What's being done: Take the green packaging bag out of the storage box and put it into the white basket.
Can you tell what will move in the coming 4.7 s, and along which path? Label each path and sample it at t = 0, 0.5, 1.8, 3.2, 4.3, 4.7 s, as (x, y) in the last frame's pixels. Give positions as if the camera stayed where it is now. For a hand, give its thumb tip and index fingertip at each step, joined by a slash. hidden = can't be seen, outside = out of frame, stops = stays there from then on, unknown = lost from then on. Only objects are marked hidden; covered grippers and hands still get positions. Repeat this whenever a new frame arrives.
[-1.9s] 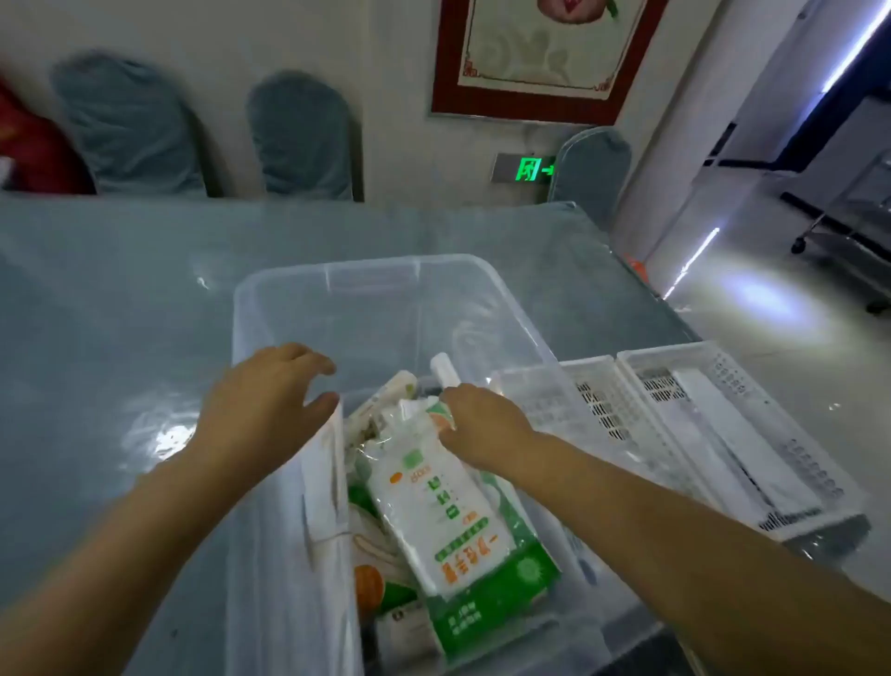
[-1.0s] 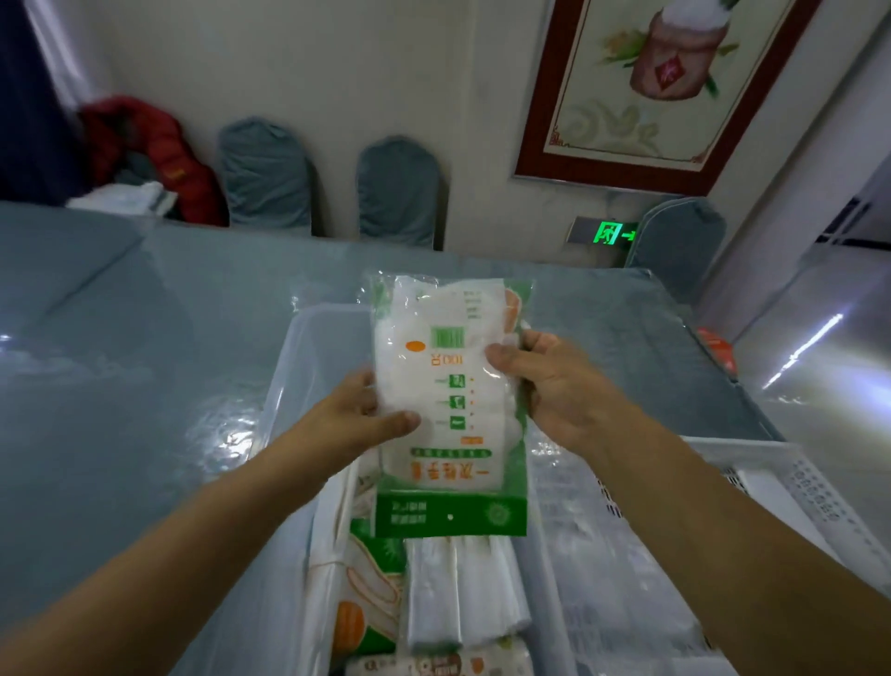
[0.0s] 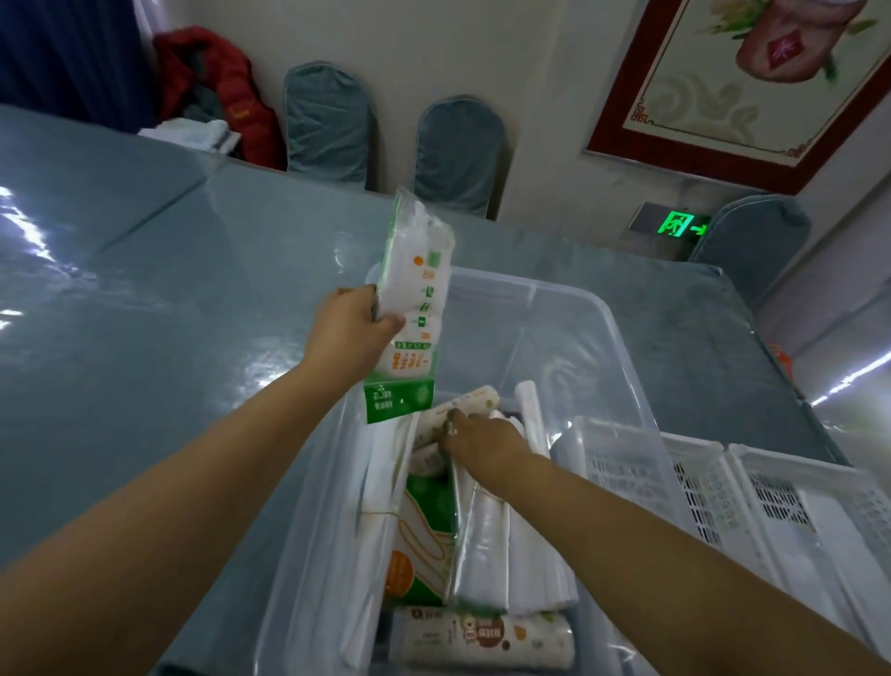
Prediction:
green disposable glove packet: (409, 309) (415, 310) (639, 314) (698, 446) (692, 474) (693, 481)
green disposable glove packet: (425, 537) (500, 437) (674, 334) (706, 452) (688, 461) (686, 465)
left hand: (400, 314)/(390, 317) (405, 310)/(401, 306) (623, 281)/(606, 271) (649, 431)/(654, 417) (651, 467)/(653, 411) (640, 473)/(653, 418)
right hand: (459, 444)/(445, 428) (541, 379)/(532, 370) (695, 319)/(713, 307) (706, 439)/(692, 407) (684, 424)/(669, 422) (685, 424)/(674, 421)

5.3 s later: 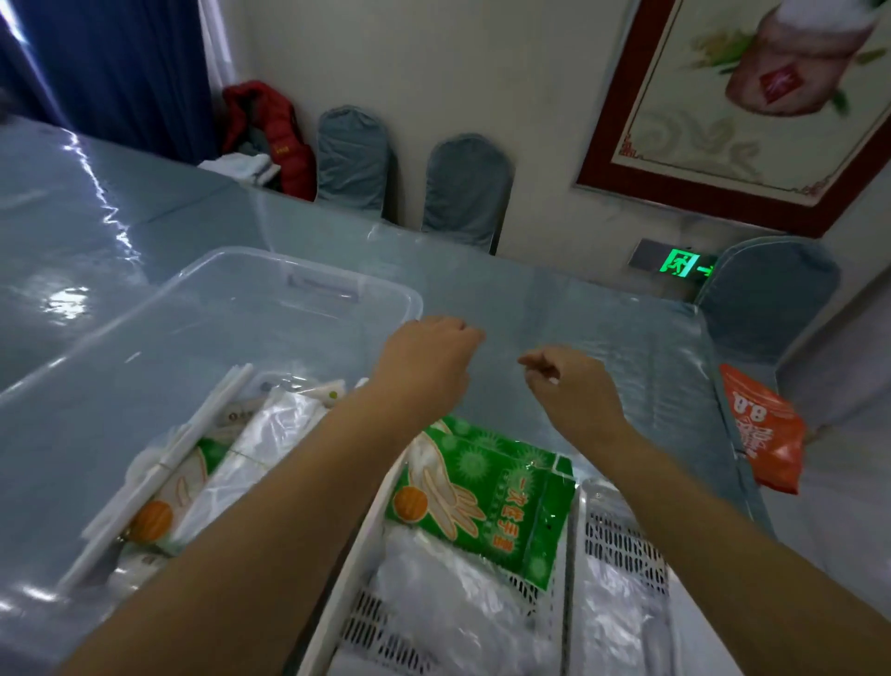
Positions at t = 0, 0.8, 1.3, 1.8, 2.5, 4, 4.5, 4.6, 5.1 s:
green disposable glove packet: (178, 495) (178, 495) (172, 497) (151, 342) (486, 395) (481, 517) (475, 511) (478, 511) (483, 513)
left hand: (458, 362)/(474, 331) (96, 362)/(127, 340) (97, 357)/(124, 343) (135, 298)/(121, 296) (436, 341)/(447, 322) (441, 522)/(453, 455) (443, 518)/(471, 447) (443, 518)/(470, 447) (473, 478)/(491, 432)
right hand: (530, 372)/(519, 360) (187, 437)/(196, 443) (183, 444)/(191, 445) (172, 291)/(180, 277) (512, 388)/(518, 381) (511, 442)/(509, 428) (510, 438)/(508, 439) (510, 440)/(506, 439) (534, 414)/(522, 400)

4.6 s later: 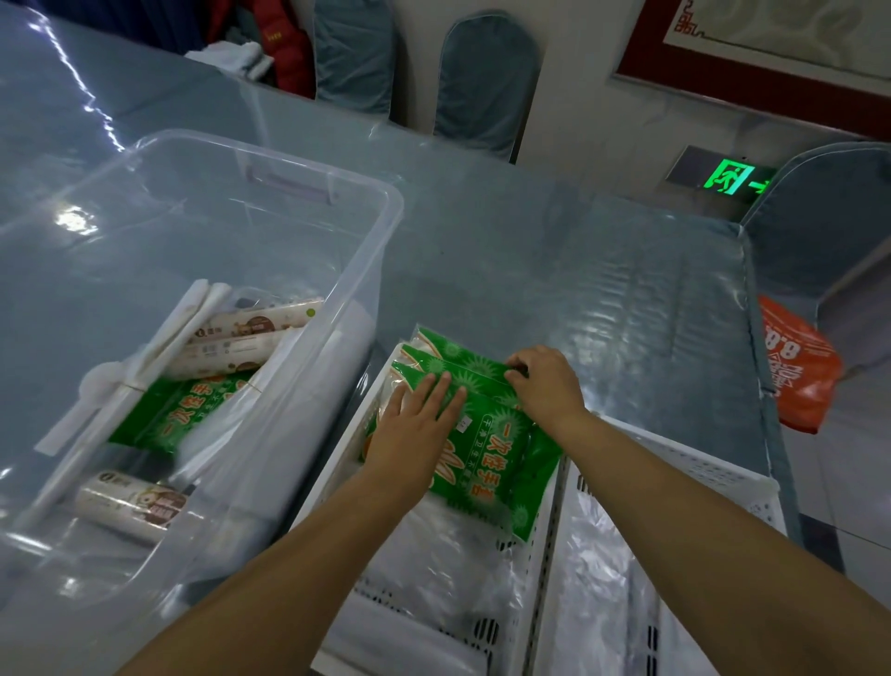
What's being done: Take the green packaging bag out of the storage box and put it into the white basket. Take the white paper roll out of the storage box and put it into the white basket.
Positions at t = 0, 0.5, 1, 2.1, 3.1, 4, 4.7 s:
long white rubber-banded bag roll: (128, 386) (128, 386) (128, 386) (142, 295) (303, 251) (268, 247) (105, 178)
long white rubber-banded bag roll: (283, 415) (283, 415) (283, 415) (283, 415) (283, 415) (215, 297) (106, 172)
small translucent banded bag bundle: (258, 407) (258, 407) (258, 407) hidden (285, 313) (234, 323) (234, 323)
left hand: (428, 449)/(460, 376) (454, 410)/(479, 359) (102, 211)/(134, 176) (18, 217)/(56, 199) (208, 333)/(239, 309) (191, 277)/(194, 275) (81, 141)/(135, 173)
right hand: (508, 370)/(504, 369) (534, 341)/(521, 324) (280, 235)/(260, 220) (136, 271)/(148, 271) (300, 239)/(314, 249) (265, 230)/(277, 234) (80, 135)/(69, 153)

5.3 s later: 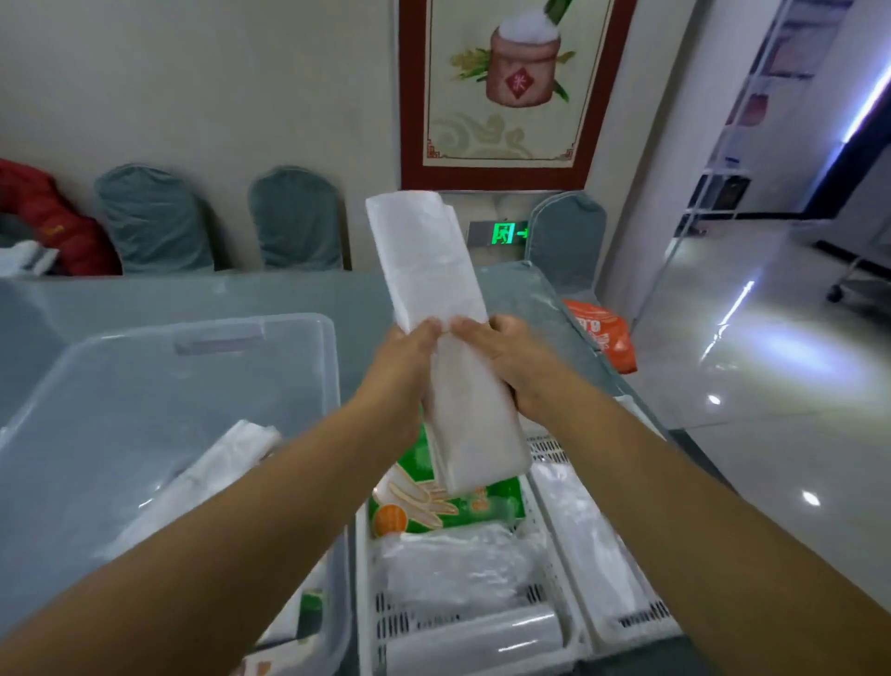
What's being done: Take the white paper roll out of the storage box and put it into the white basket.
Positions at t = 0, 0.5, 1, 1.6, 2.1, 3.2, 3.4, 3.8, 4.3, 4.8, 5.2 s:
long white rubber-banded bag roll: (452, 346) (679, 402) (712, 448) (729, 459) (656, 486) (643, 502) (659, 497) (649, 491) stops
long white rubber-banded bag roll: (440, 346) (666, 403) (702, 448) (719, 459) (646, 489) (627, 504) (646, 497) (630, 500) stops
flat folded white bags: (574, 468) (574, 468) (574, 468) (699, 476) (641, 458) (640, 467) (662, 462) (697, 475) (692, 467) (696, 480) (566, 442)
left hand: (437, 320)/(440, 317) (626, 430)/(637, 439) (650, 494)/(646, 499) (666, 487)/(647, 488) (605, 457)/(605, 450) (608, 466)/(612, 461) (630, 466)/(635, 457) (672, 475)/(650, 471) (681, 488)/(638, 443) (682, 528)/(660, 460) (564, 425)/(558, 400)
right hand: (446, 321)/(455, 337) (685, 383)/(691, 379) (721, 429)/(738, 423) (736, 437)/(755, 431) (663, 465)/(684, 463) (637, 505)/(647, 459) (683, 462)/(679, 442) (729, 471)/(722, 458) (688, 498)/(672, 478) (687, 468)/(670, 465) (599, 410)/(586, 407)

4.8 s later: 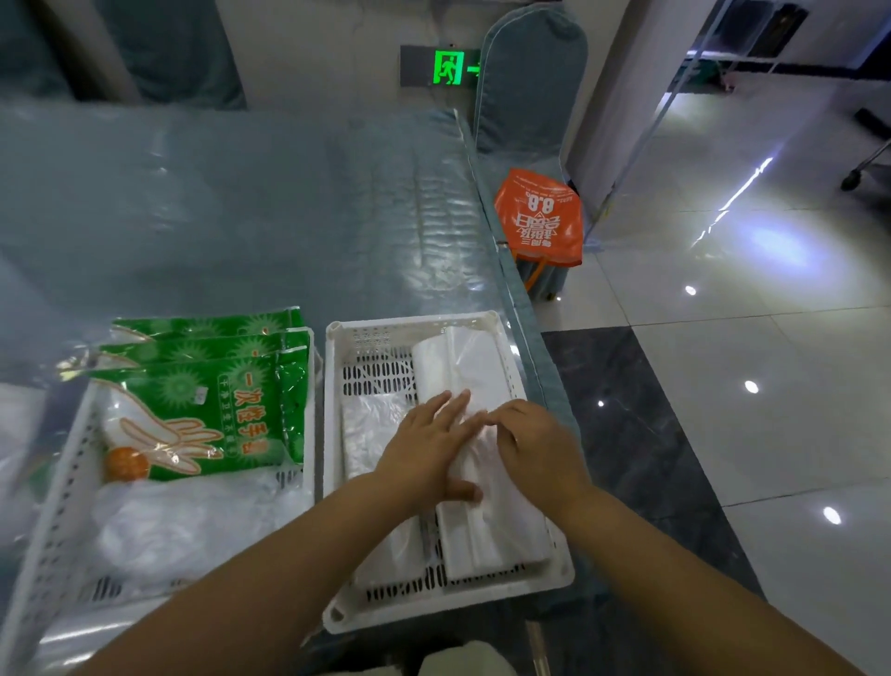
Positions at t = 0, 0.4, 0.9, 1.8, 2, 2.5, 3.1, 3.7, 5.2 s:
flat folded white bags: (494, 446) (456, 444) stops
small translucent banded bag bundle: hidden outside outside outside outside outside outside outside (447, 382)
small translucent banded bag bundle: hidden outside outside outside outside outside outside outside (463, 378)
left hand: (482, 491)/(485, 404) (255, 385)/(262, 342) outside outside outside outside outside outside (368, 437)/(375, 400)
right hand: (502, 423)/(485, 416) (362, 351)/(343, 346) outside outside outside outside outside outside (460, 351)/(478, 349)

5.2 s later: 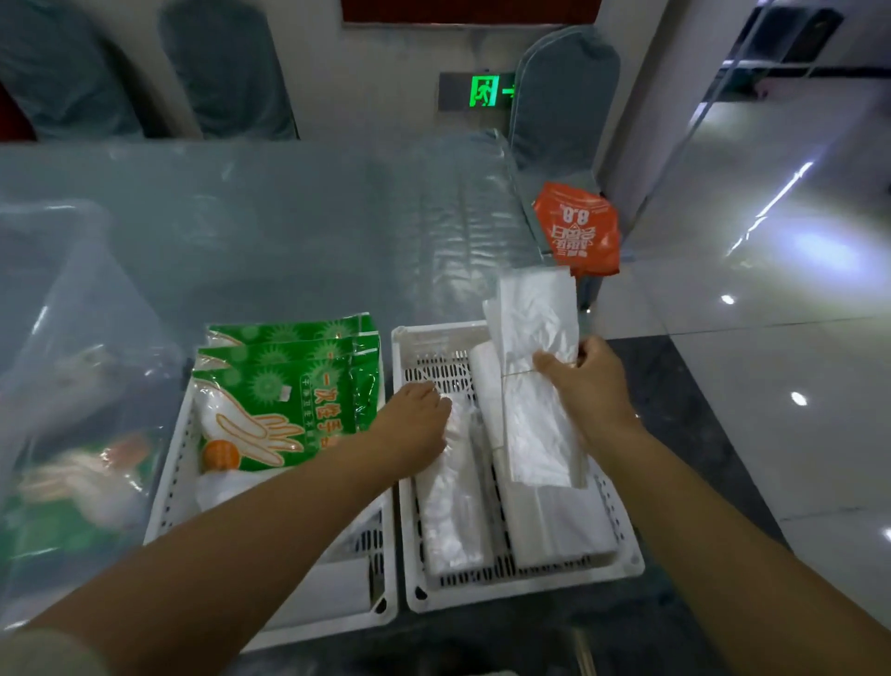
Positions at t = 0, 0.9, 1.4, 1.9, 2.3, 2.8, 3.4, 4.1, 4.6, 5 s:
small translucent banded bag bundle: (529, 376) (561, 408) (520, 423) (445, 477) (445, 480) (457, 506) stops
small translucent banded bag bundle: (542, 374) (568, 411) (527, 422) (452, 470) (451, 473) (475, 478) stops
loose clear plastic bags: (451, 488) (458, 495) (424, 423) (337, 338) (339, 343) (399, 372) (465, 440) (448, 483) stops
left hand: (441, 433)/(444, 400) (460, 448)/(450, 405) (411, 389)/(410, 371) (319, 319)/(317, 291) (332, 318)/(326, 294) (395, 340)/(390, 318) (442, 390)/(444, 361) (433, 417)/(428, 394) (450, 421)/(475, 386) (431, 410)/(457, 366)
right hand: (535, 350)/(552, 348) (562, 389)/(579, 388) (512, 400)/(537, 394) (448, 459)/(469, 421) (450, 474)/(474, 420) (428, 387)/(444, 342) (463, 440)/(472, 409) (458, 502)/(468, 458) (461, 504)/(458, 456) (462, 491)/(469, 432)

